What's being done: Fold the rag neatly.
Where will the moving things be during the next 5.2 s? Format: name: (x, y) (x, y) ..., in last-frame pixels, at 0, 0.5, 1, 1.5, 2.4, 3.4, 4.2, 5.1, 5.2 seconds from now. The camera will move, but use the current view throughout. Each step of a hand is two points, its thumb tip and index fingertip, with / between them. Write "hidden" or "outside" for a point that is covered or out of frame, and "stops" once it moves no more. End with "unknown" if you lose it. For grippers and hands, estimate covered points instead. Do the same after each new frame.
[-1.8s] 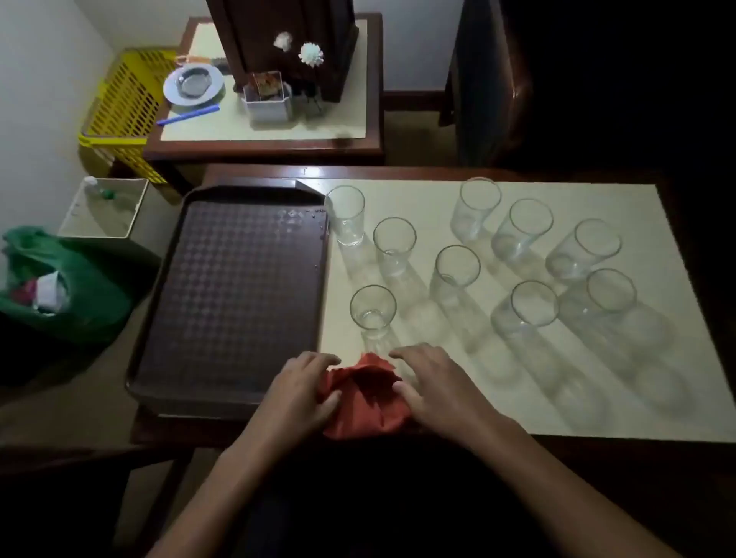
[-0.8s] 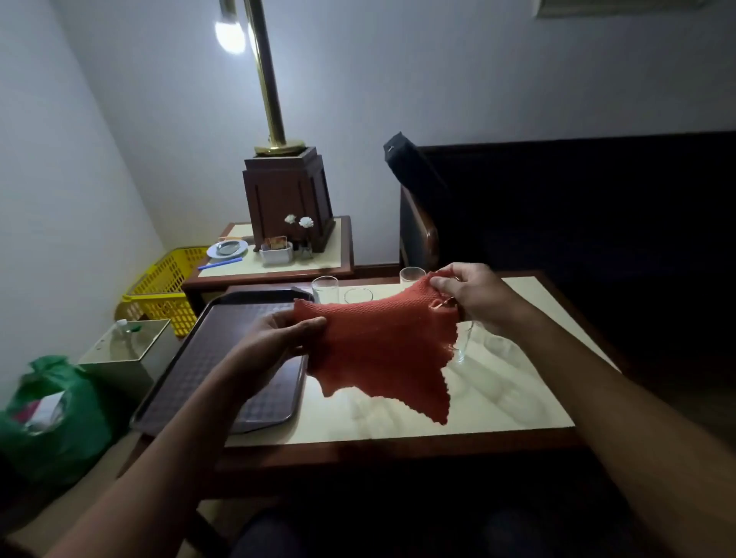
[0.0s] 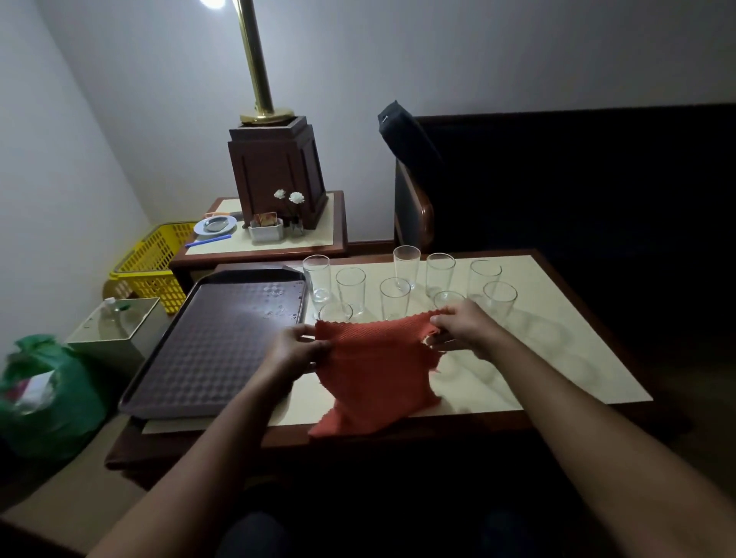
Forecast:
red rag: (375, 370) (373, 382) (377, 369) (375, 350) (386, 328) (387, 350) (386, 354) (405, 337) (400, 334)
left hand: (330, 350)/(326, 341) (350, 389)/(324, 401) (341, 363)/(330, 358) (314, 329)/(309, 325) (311, 291)/(318, 303) (364, 337)/(369, 339) (344, 329)/(363, 339) (356, 345)/(329, 321) (355, 342)/(340, 324)
right hand: (438, 326)/(434, 328) (409, 381)/(429, 379) (418, 358)/(426, 350) (426, 330)/(426, 327) (442, 293)/(437, 300) (404, 328)/(399, 315) (412, 350)/(399, 339) (413, 333)/(407, 316) (409, 330)/(410, 312)

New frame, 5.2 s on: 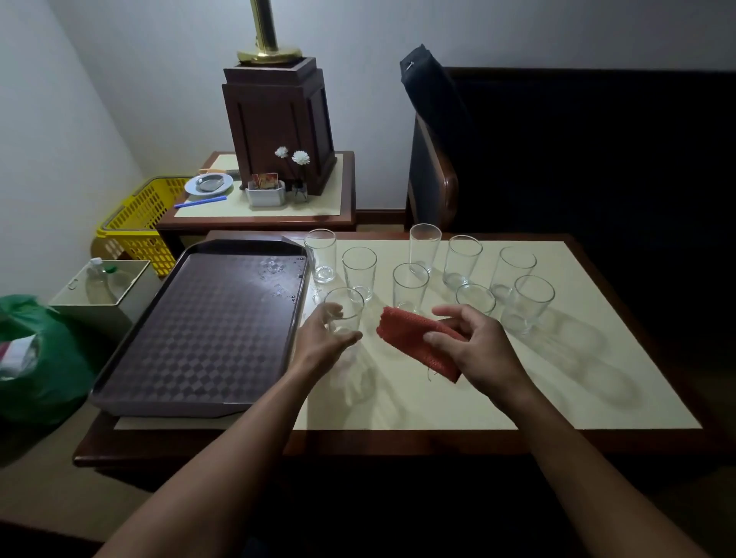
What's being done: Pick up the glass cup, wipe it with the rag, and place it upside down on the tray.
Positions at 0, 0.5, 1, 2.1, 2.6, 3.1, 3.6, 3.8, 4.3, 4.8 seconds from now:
red rag: (416, 338) (374, 306) (352, 320) (360, 331) (370, 338) (372, 335) (376, 330) (379, 316) (376, 331) (467, 280)
clear drinking glass: (344, 314) (364, 317) (337, 329) (366, 332) (359, 338) (361, 347) (359, 340) (360, 326) (360, 328) (324, 339)
left hand: (361, 337)/(344, 314) (367, 355)/(354, 301) (342, 331)/(351, 310) (351, 311)/(372, 312) (350, 330)/(357, 310) (358, 350)/(356, 304) (358, 347)/(349, 299) (359, 340)/(350, 283) (344, 320)/(349, 306) (323, 342)/(316, 302)
right hand: (428, 335)/(430, 312) (405, 302)/(409, 272) (419, 346)/(387, 320) (402, 355)/(368, 319) (383, 366)/(369, 322) (388, 365)/(374, 321) (390, 360)/(382, 330) (393, 350)/(388, 319) (382, 356)/(377, 319) (474, 300)/(472, 289)

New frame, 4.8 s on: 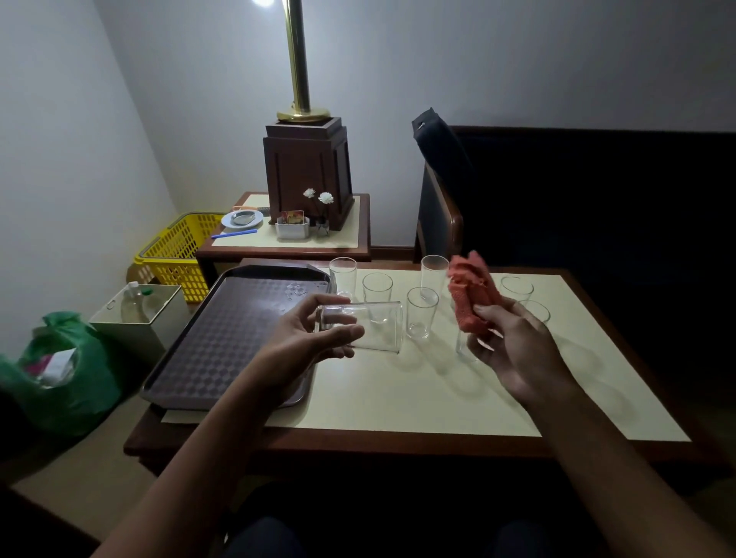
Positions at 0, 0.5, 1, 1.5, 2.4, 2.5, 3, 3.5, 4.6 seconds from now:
red rag: (471, 292) (412, 320) (415, 332) (425, 334) (437, 323) (420, 349) (426, 331) (428, 330) (431, 322)
clear drinking glass: (362, 327) (371, 328) (380, 332) (384, 333) (389, 307) (394, 325) (409, 321) (403, 321) (387, 324)
left hand: (358, 333)/(350, 306) (371, 320)/(365, 314) (383, 334)/(370, 313) (387, 320)/(378, 315) (393, 316)/(389, 306) (400, 324)/(393, 303) (424, 363)/(401, 297) (383, 340)/(386, 307) (370, 305)/(376, 318)
right hand: (478, 308)/(476, 299) (425, 331)/(421, 288) (405, 365)/(406, 307) (402, 367)/(411, 302) (407, 343)/(425, 297) (409, 349)/(402, 325) (424, 297)/(414, 298) (454, 295)/(420, 305) (410, 359)/(408, 288)

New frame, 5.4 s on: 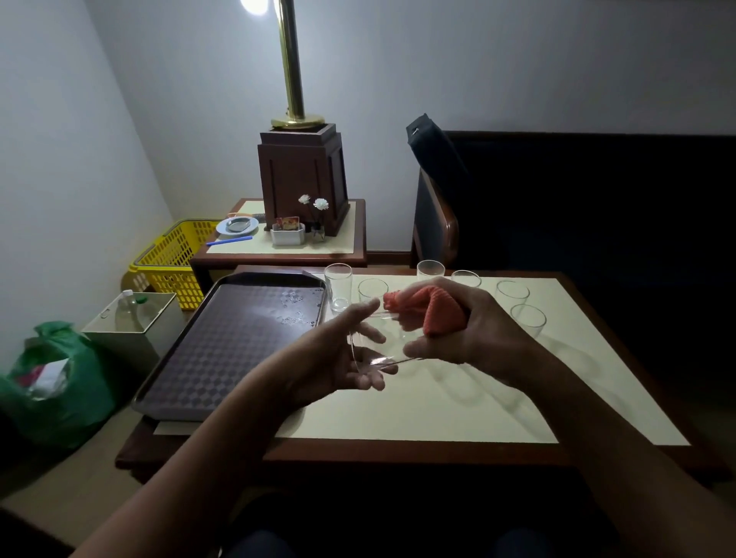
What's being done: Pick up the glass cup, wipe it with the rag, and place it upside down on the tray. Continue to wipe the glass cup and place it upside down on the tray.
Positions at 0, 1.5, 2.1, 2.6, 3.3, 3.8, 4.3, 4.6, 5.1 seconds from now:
red rag: (435, 311) (399, 327) (381, 353) (389, 349) (383, 336) (387, 324) (411, 325) (387, 283) (393, 306)
clear drinking glass: (389, 341) (371, 314) (354, 326) (354, 321) (286, 284) stops
clear drinking glass: (338, 286) (338, 286) (338, 286) (338, 286) (338, 286) (338, 286) (334, 281) (368, 297) (366, 296)
left hand: (383, 310)/(384, 342) (369, 313)/(382, 318) (348, 291)/(365, 308) (352, 309)/(355, 317) (298, 285)/(279, 268) (311, 279)/(295, 255) (347, 292)/(330, 281) (373, 294)/(367, 296) (353, 279)/(369, 288)
right hand: (405, 356)/(399, 300) (394, 323)/(402, 280) (374, 354)/(377, 304) (386, 328)/(373, 322) (383, 324)/(370, 320) (390, 313)/(380, 306) (419, 313)/(405, 303) (385, 288)/(384, 264) (398, 314)/(393, 274)

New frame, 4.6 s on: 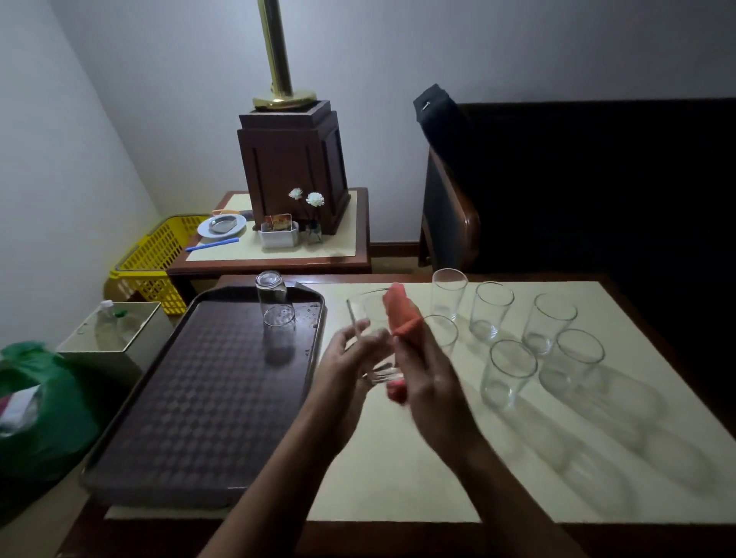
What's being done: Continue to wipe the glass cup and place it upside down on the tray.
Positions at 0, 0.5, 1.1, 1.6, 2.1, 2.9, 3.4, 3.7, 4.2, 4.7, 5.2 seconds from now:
red rag: (401, 327) (416, 401) (418, 440) (413, 428) (403, 438) (404, 413) (418, 398) (430, 400) (430, 400) (440, 419) (441, 435)
clear drinking glass: (375, 336) (372, 363) (384, 401) (378, 399) (371, 376) (386, 391) (391, 399) (401, 407) (393, 413) (384, 391) (382, 379)
left hand: (382, 336)/(373, 330) (352, 338)/(376, 339) (350, 353)/(372, 351) (328, 349)/(367, 351) (328, 343)/(367, 345) (341, 335)/(373, 316) (354, 346)/(374, 327) (376, 349)/(423, 363) (412, 373)/(417, 380) (403, 400)/(373, 357) (397, 390)/(363, 354)
right hand: (398, 336)/(396, 298) (425, 421)/(415, 344) (442, 433)/(391, 414) (425, 434)/(403, 371) (415, 422)/(395, 373) (399, 397)/(400, 353) (392, 417)/(428, 344) (423, 372)/(440, 329) (431, 387)/(423, 342) (460, 380)/(432, 365) (447, 408)/(444, 369)

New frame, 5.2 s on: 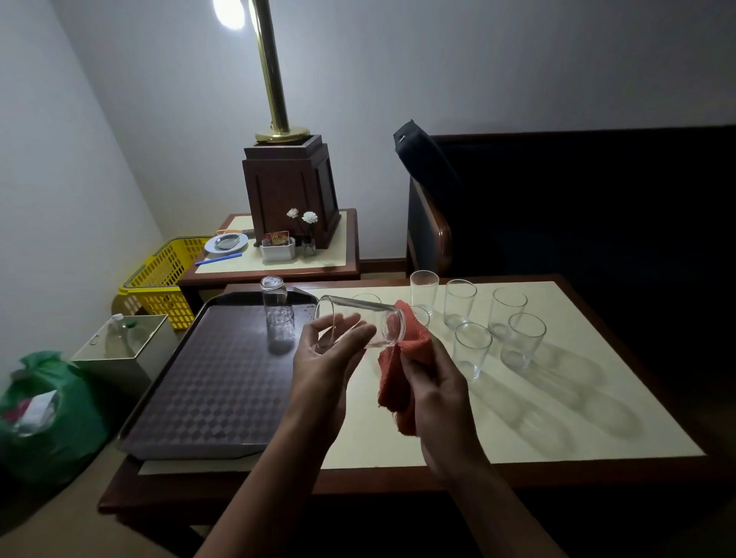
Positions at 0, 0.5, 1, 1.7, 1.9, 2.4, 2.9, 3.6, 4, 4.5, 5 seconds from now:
red rag: (403, 366) (384, 385) (419, 355) (403, 375) (387, 356) (368, 351) (374, 360) (423, 360) (381, 320) (385, 348) (393, 344)
clear drinking glass: (359, 322) (362, 323) (382, 353) (373, 370) (355, 344) (252, 324) (236, 299) stops
clear drinking glass: (367, 308) (367, 308) (367, 308) (367, 308) (367, 308) (367, 308) (367, 308) (367, 317) (370, 314) (368, 316) (378, 332)
left hand: (371, 336)/(347, 317) (359, 311)/(359, 313) (385, 385)/(374, 342) (367, 387)/(362, 349) (350, 360)/(339, 329) (259, 329)/(253, 306) (242, 300)/(224, 277) (378, 315)/(359, 304) (363, 294)/(379, 308) (342, 294)/(368, 304) (355, 304)/(370, 302)
right hand: (405, 346)/(404, 322) (399, 356)/(387, 338) (444, 317)/(410, 325) (398, 347)/(379, 353) (383, 328)/(375, 328) (364, 344)/(356, 326) (381, 336)/(370, 333) (442, 330)/(418, 330) (383, 341)/(383, 302) (393, 343)/(393, 302) (410, 330)/(402, 301)

